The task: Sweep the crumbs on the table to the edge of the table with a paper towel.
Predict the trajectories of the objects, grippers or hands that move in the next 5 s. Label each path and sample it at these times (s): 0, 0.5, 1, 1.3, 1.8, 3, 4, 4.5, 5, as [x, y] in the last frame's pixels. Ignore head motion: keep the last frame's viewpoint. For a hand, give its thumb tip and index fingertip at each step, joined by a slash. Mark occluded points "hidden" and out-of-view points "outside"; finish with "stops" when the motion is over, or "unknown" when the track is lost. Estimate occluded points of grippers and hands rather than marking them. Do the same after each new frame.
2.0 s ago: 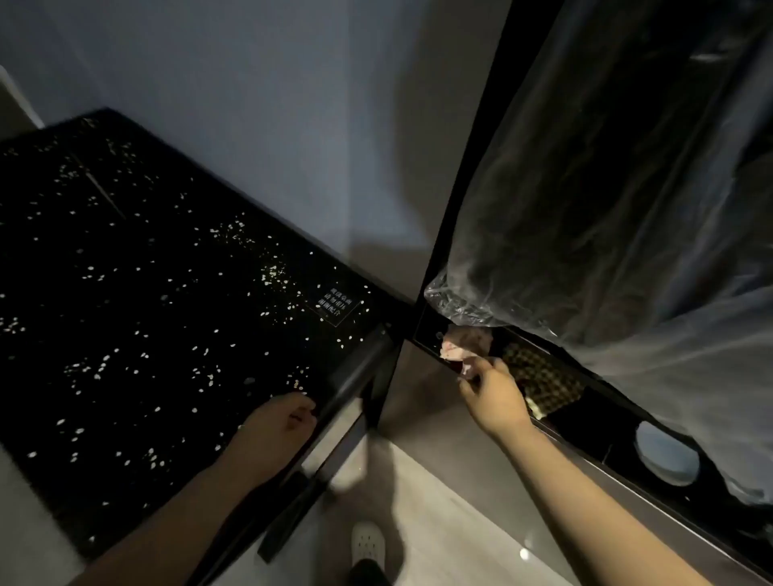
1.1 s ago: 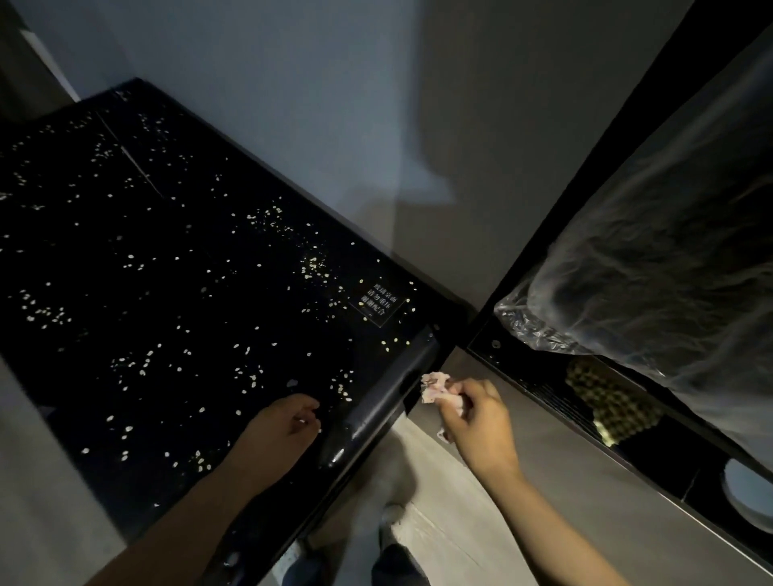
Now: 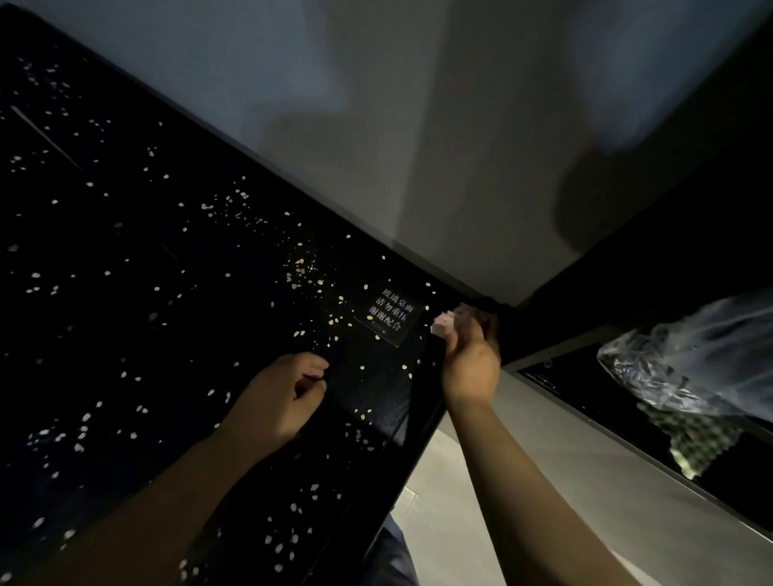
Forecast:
crumpled pink paper towel: [448, 323] [413, 354] [438, 312] [406, 336] [418, 282] [404, 342] [395, 354] [379, 370] [394, 380]
left hand: [323, 382]/[329, 363] [316, 382]/[322, 365] [292, 394]/[280, 360] [291, 394]/[283, 353] [293, 401]/[284, 357] [295, 399]/[283, 352] [298, 401]/[282, 357] [297, 396]/[286, 347] [291, 422]/[277, 366]
right hand: [450, 326]/[458, 314] [415, 358]/[411, 354] [442, 327]/[438, 317] [410, 341]/[405, 340] [424, 293]/[412, 283] [414, 346]/[405, 338] [401, 367]/[392, 351] [383, 387]/[378, 367] [400, 398]/[397, 377]

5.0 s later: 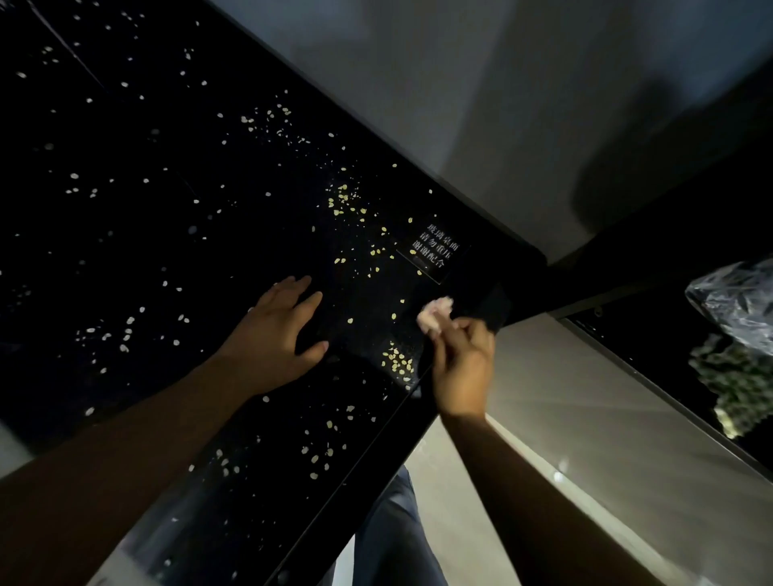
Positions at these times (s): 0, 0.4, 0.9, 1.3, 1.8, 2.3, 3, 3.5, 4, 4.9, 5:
crumpled pink paper towel: [435, 315] [460, 315] [398, 400] [410, 367] [432, 365] [395, 411] [318, 395] [331, 353] [386, 412] [292, 515] [329, 510]
pale oat crumbs: [397, 361] [397, 361] [374, 401] [372, 400] [332, 448] [332, 448] [315, 430] [322, 426] stops
left hand: [333, 342]/[318, 289] [320, 393]/[303, 311] [320, 401]/[304, 314] [317, 403]/[303, 319] [272, 479]/[243, 377] [284, 480]/[243, 379] [254, 480]/[242, 386] [247, 483]/[243, 384] [199, 509]/[197, 416] [191, 505]/[195, 416] [190, 505]/[195, 415]
right hand: [438, 334]/[436, 314] [460, 328]/[457, 316] [398, 411]/[391, 394] [409, 388]/[411, 368] [431, 378]/[434, 366] [402, 426]/[398, 419] [325, 413]/[322, 400] [336, 372]/[334, 355] [379, 436]/[384, 414] [290, 538]/[295, 513] [325, 533]/[331, 513]

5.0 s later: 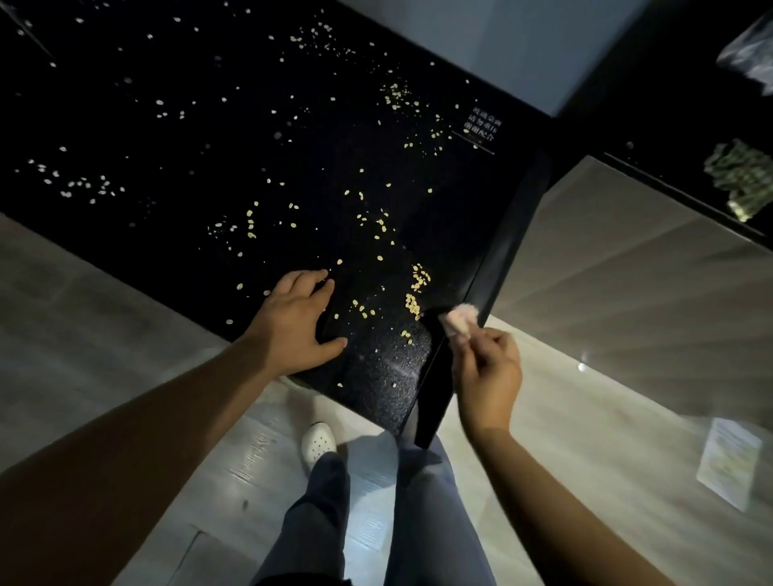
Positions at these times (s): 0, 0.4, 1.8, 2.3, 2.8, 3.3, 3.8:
crumpled pink paper towel: [459, 320] [413, 380] [451, 286] [366, 327] [369, 348] [376, 372] [400, 286]
pale oat crumbs: [415, 294] [415, 294] [415, 294] [339, 339] [341, 337] [322, 325] [322, 325]
left hand: [348, 336]/[330, 273] [346, 339]/[329, 274] [320, 335]/[328, 276] [287, 355]/[302, 299] [273, 358]/[274, 292] [264, 359]/[275, 292] [218, 315]/[239, 266]
right hand: [460, 337]/[460, 323] [414, 406]/[415, 377] [451, 300]/[457, 289] [374, 347]/[375, 330] [362, 373]/[368, 349] [359, 394]/[370, 376] [391, 299]/[404, 291]

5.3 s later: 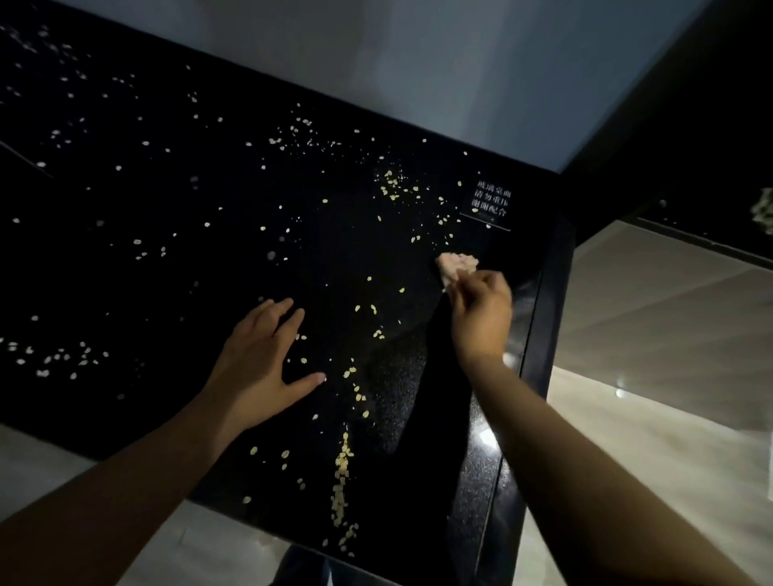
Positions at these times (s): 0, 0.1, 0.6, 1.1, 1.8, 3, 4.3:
crumpled pink paper towel: [455, 268] [416, 292] [503, 209] [426, 224] [449, 169] [380, 171] [376, 237]
pale oat crumbs: [342, 471] [342, 471] [342, 471] [342, 471] [342, 471] [342, 471] [375, 280]
left hand: [326, 372]/[300, 305] [324, 372]/[300, 305] [339, 306]/[331, 271] [324, 265]/[332, 237] stops
right hand: [456, 287]/[454, 278] [419, 316]/[416, 301] [504, 210]/[506, 224] [440, 235]/[438, 229] [458, 178]/[460, 179] [389, 183]/[385, 175] [383, 252]/[380, 237]

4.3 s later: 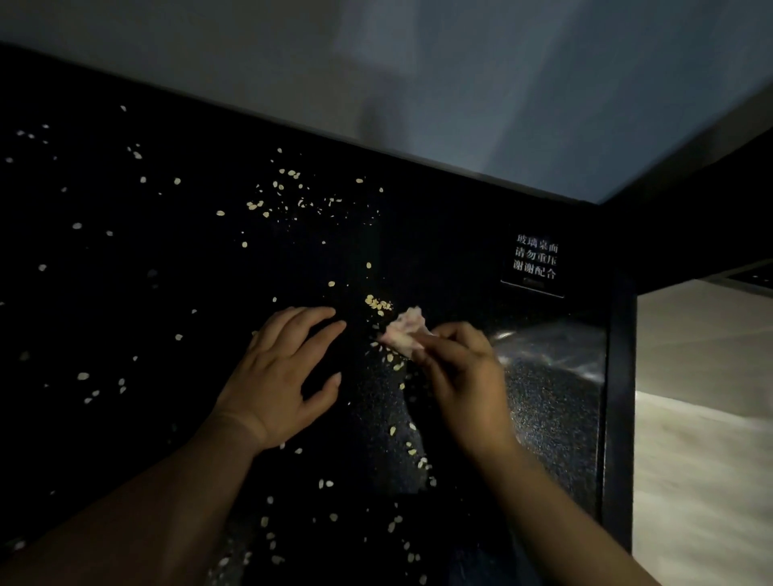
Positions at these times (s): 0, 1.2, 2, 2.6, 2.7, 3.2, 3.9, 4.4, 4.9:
crumpled pink paper towel: [405, 331] [418, 373] [421, 420] [420, 455] [400, 480] [411, 487] [464, 518] [403, 532] outside
pale oat crumbs: [401, 369] [396, 398] [396, 449] [402, 486] [384, 496] [383, 493] [374, 528] stops
left hand: [337, 374]/[340, 324] [340, 374]/[339, 323] [282, 484]/[274, 405] [279, 475]/[275, 407] [279, 475]/[275, 406] [281, 477]/[274, 407] outside/[218, 501] outside/[206, 511] outside/[205, 512]
right hand: [417, 352]/[410, 331] [428, 403]/[427, 375] [428, 448]/[426, 422] [424, 490]/[424, 455] [414, 507]/[411, 480] [412, 519]/[416, 486] [471, 550]/[477, 522] [421, 564]/[421, 542] outside

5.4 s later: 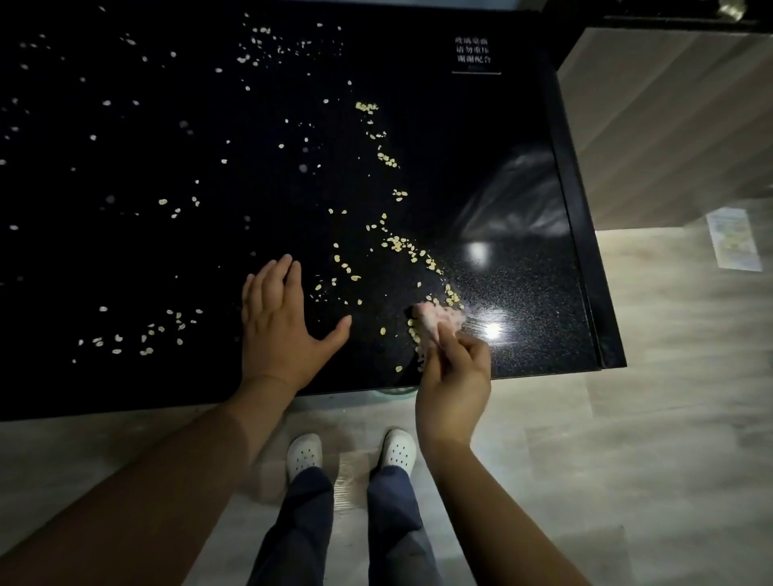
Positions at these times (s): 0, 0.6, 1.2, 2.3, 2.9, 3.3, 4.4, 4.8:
crumpled pink paper towel: [437, 320] [422, 274] [396, 225] [363, 77] [349, 90] [338, 78] [299, 5] [288, 109]
pale oat crumbs: [423, 284] [404, 279] [400, 279] [374, 239] stops
left hand: [346, 315]/[292, 263] [346, 313]/[292, 263] [343, 312]/[292, 265] [287, 208]/[281, 187] [286, 203]/[275, 182] [284, 201]/[273, 179] [274, 187]/[260, 172] [273, 185]/[258, 170]
right hand: [432, 343]/[439, 322] [427, 295]/[424, 277] [403, 245]/[400, 232] [372, 81]/[377, 78] [362, 102]/[360, 93] [351, 95]/[346, 89] [305, 7]/[316, 19] [306, 115]/[293, 106]

